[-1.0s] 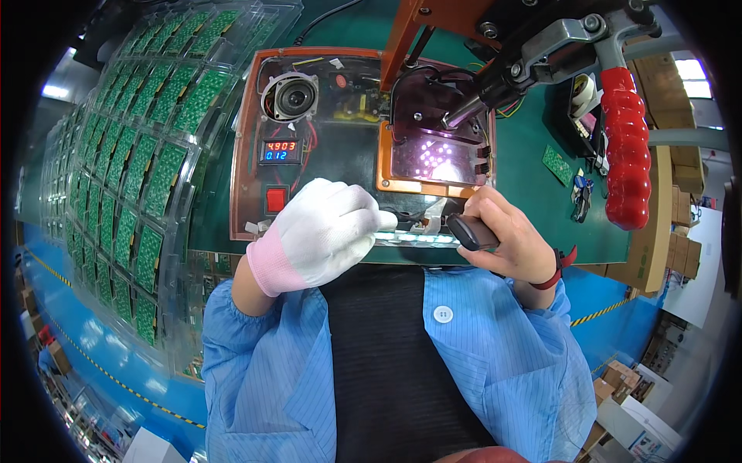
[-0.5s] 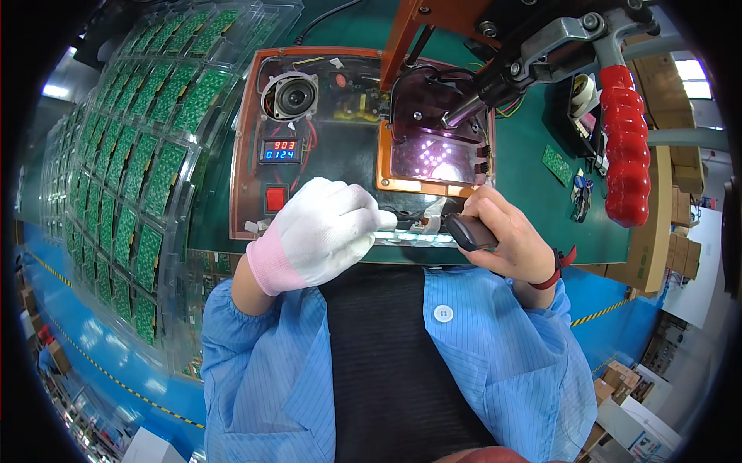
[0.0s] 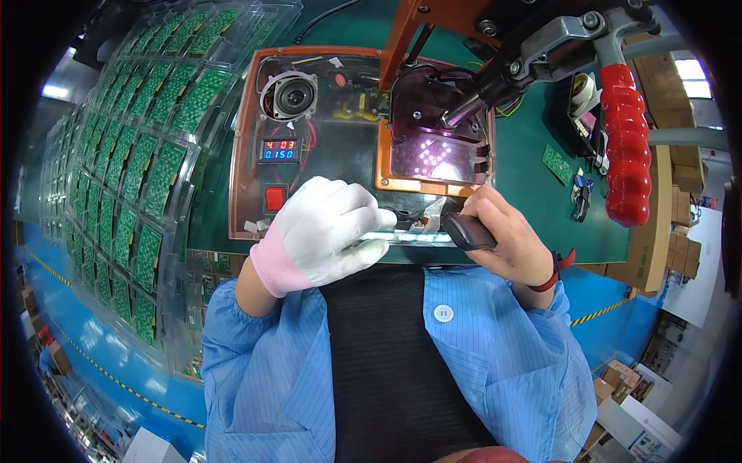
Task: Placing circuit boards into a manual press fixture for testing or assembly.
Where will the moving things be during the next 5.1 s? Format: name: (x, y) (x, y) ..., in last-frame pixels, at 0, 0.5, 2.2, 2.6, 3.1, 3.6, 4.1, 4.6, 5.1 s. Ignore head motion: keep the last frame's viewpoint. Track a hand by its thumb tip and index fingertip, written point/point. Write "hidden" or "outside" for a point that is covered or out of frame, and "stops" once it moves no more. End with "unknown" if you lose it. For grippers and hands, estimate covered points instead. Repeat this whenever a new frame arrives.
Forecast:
black remote control: (467, 231) (468, 233) (511, 147) (510, 146) (512, 138) (507, 139) (508, 140) (513, 141) (528, 143)
right hand: (470, 248)/(460, 220) (471, 249)/(461, 222) (532, 141)/(514, 137) (529, 141)/(515, 136) (523, 138)/(514, 128) (515, 147)/(510, 128) (514, 142)/(508, 120) (518, 138)/(512, 124) (515, 138)/(515, 129)

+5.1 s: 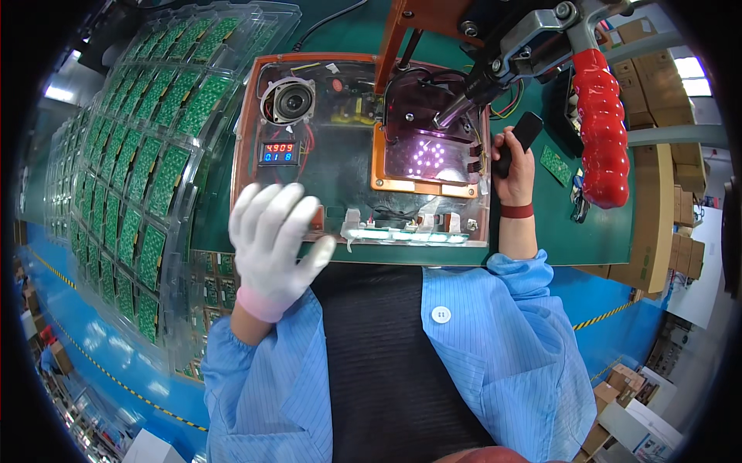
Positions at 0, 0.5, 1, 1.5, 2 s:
black remote control: (518, 141) (646, 287) hidden hidden hidden
red-handled press lever: (601, 127) (606, 142) hidden hidden hidden
green circuit board: hidden hidden (421, 231) (395, 337) (211, 45)
left hand: (333, 242)/(321, 204) (310, 242)/(283, 199) (400, 233)/(408, 193) (320, 320)/(345, 303) (191, 49)/(183, 35)
right hand: (506, 137)/(505, 129) (567, 163)/(635, 116) unknown

